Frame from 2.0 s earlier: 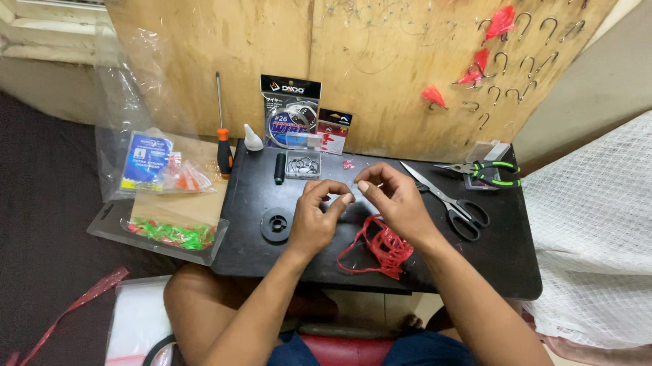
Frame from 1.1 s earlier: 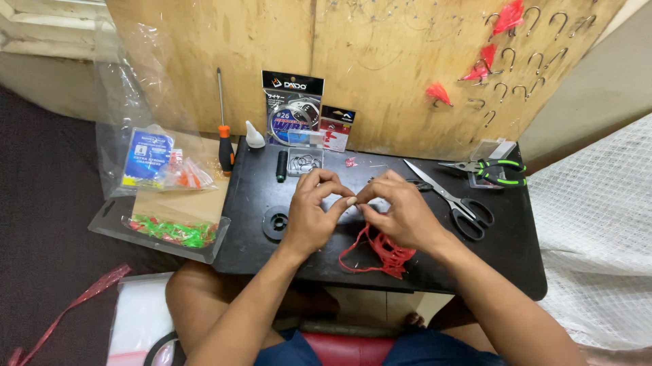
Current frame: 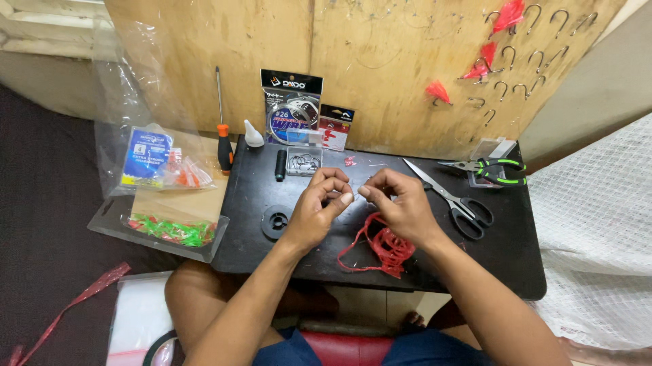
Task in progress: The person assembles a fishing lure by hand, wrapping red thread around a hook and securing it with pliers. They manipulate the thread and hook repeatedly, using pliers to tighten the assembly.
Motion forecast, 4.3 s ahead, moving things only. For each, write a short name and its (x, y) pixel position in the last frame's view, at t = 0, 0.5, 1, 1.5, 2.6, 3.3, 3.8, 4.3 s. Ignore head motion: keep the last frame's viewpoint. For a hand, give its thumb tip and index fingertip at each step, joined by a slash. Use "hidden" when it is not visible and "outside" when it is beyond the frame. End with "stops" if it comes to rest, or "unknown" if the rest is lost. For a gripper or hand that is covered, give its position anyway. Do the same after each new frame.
thin clear fishing line: (357, 194) (364, 187) (366, 182) (365, 180) (336, 210) (373, 185) (370, 191) (367, 191)
left hand: (350, 196)/(351, 197) (353, 196)/(354, 196) (346, 193)/(346, 194) (345, 188)/(339, 203) (312, 171)/(319, 181) (343, 181)/(344, 179) (343, 190)/(341, 186) (333, 186)/(332, 183)
right hand: (361, 187)/(364, 191) (377, 172)/(378, 178) (390, 163)/(388, 173) (387, 168)/(388, 179) (346, 221)/(346, 208) (402, 183)/(397, 181) (399, 197)/(398, 192) (400, 197)/(399, 193)

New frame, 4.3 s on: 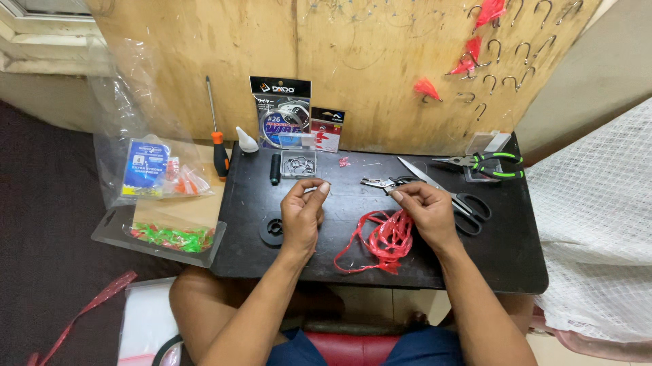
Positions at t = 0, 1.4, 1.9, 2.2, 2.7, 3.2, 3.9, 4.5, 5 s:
thin clear fishing line: (361, 190) (410, 200) (398, 206) (414, 201) (411, 202) (370, 206) (352, 202) (355, 201) (352, 207)
left hand: (326, 187)/(326, 184) (343, 212)/(342, 211) (337, 228)/(334, 221) (365, 226)/(369, 201) (366, 213)/(365, 209) (362, 207)/(359, 209) (330, 181)/(331, 190) (354, 199)/(357, 205) (349, 204)/(351, 209)
right hand: (395, 195)/(393, 192) (444, 192)/(442, 190) (438, 192)/(436, 189) (442, 191)/(438, 190) (453, 195)/(472, 158) (376, 217)/(365, 190) (364, 209)/(365, 210) (366, 202)/(360, 200) (355, 213)/(355, 203)

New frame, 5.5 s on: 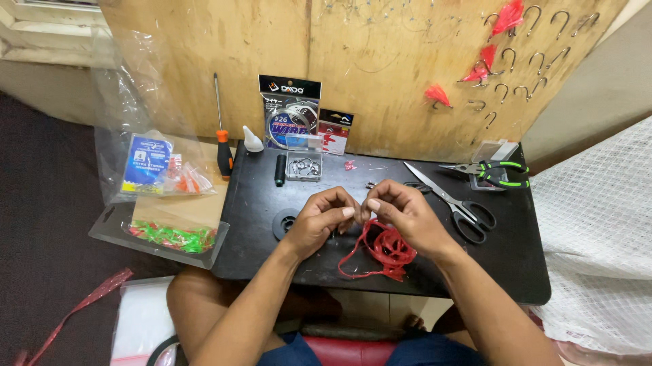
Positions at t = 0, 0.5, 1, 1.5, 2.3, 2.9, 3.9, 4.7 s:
left hand: (354, 210)/(355, 210) (359, 214)/(358, 198) (357, 209)/(356, 199) (366, 206)/(365, 200) (360, 207)/(360, 216) (359, 209)/(360, 214) stops
right hand: (368, 203)/(362, 204) (364, 199)/(363, 198) (370, 203)/(369, 204) (370, 201)/(366, 201) (369, 216)/(368, 214) (372, 207)/(371, 202) (371, 210)/(371, 210) (377, 213)/(375, 215)

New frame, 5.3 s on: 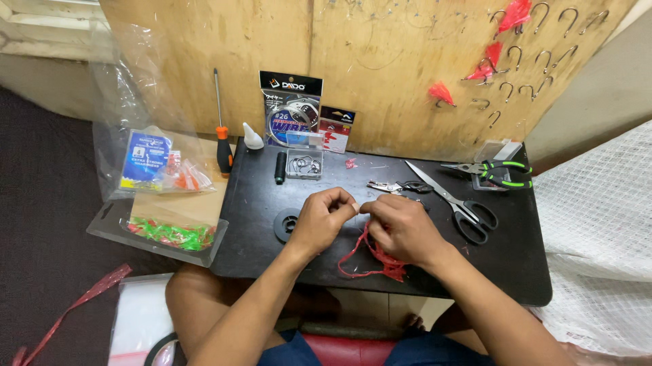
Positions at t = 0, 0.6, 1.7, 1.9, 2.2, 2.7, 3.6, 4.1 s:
thin clear fishing line: (360, 208) (363, 210) (361, 207) (360, 205) (360, 202) (358, 202) (358, 196) (370, 199)
right hand: (370, 217)/(361, 213) (366, 214)/(368, 211) (368, 210)/(366, 207) (366, 211)/(363, 206) (364, 203)/(366, 201) (358, 205)/(359, 203) (361, 198)/(361, 197) (377, 191)/(382, 192)

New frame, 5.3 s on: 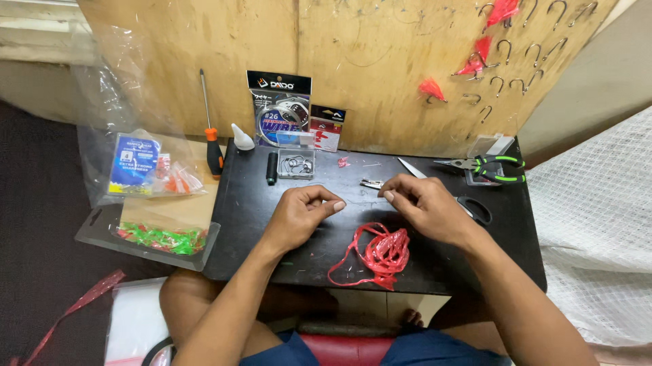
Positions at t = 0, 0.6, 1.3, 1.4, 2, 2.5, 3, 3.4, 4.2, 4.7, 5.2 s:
thin clear fishing line: (365, 200) (364, 206) (352, 201) (354, 201) (374, 203) (367, 207) (371, 212) (370, 210) (369, 202) (366, 204) (371, 198)
left hand: (341, 208)/(342, 205) (322, 201)/(300, 214) (277, 177)/(267, 195) (268, 178)/(267, 192) (314, 195)/(314, 202) (337, 205)/(331, 210) (335, 205)/(316, 216) (331, 205)/(309, 215) (309, 187)/(311, 196) (291, 186)/(302, 189) (294, 189)/(303, 179)
right hand: (387, 195)/(382, 194) (405, 213)/(413, 216) (417, 212)/(416, 217) (421, 214)/(421, 220) (463, 192)/(458, 212) (397, 209)/(404, 212) (409, 213)/(426, 227) (407, 211)/(429, 227) (422, 207)/(432, 230) (422, 209)/(433, 231) (430, 207)/(436, 231)

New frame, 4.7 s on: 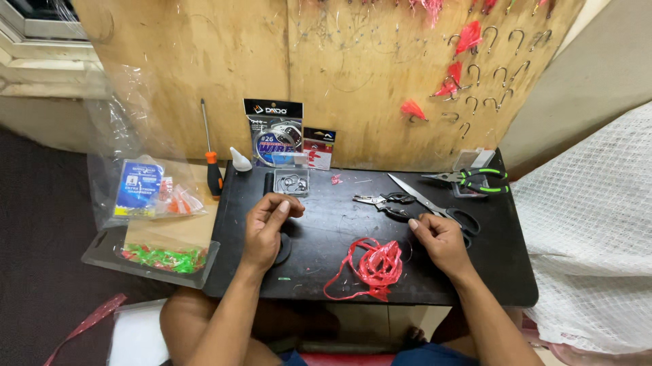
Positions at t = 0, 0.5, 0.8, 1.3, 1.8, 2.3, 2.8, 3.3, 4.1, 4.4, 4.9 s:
black fishing line spool: (283, 248) (283, 248) (283, 248) (283, 248) (283, 248) (283, 248) (283, 248) (283, 248) (276, 247) (258, 245) (243, 247)
thin clear fishing line: (357, 217) (361, 211) (361, 206) (365, 206) (368, 205) (362, 206) (339, 201) (361, 209) (384, 201) (396, 197) (443, 189)
left hand: (285, 201)/(296, 205) (287, 204)/(297, 195) (290, 204)/(297, 188) (300, 196)/(315, 174) (309, 200)/(320, 169) (314, 196)/(316, 162) (323, 195)/(328, 161) (326, 240)/(322, 228) (277, 261)/(285, 233) (273, 260)/(267, 227) (261, 252)/(253, 223)
right hand: (411, 220)/(423, 241) (418, 218)/(426, 240) (418, 218)/(426, 240) (418, 214)/(426, 235) (421, 207)/(421, 225) (406, 213)/(405, 203) (354, 208)/(359, 210) (396, 192)/(401, 202) (462, 167)/(462, 188) (509, 155)/(504, 175) (603, 150)/(594, 169)

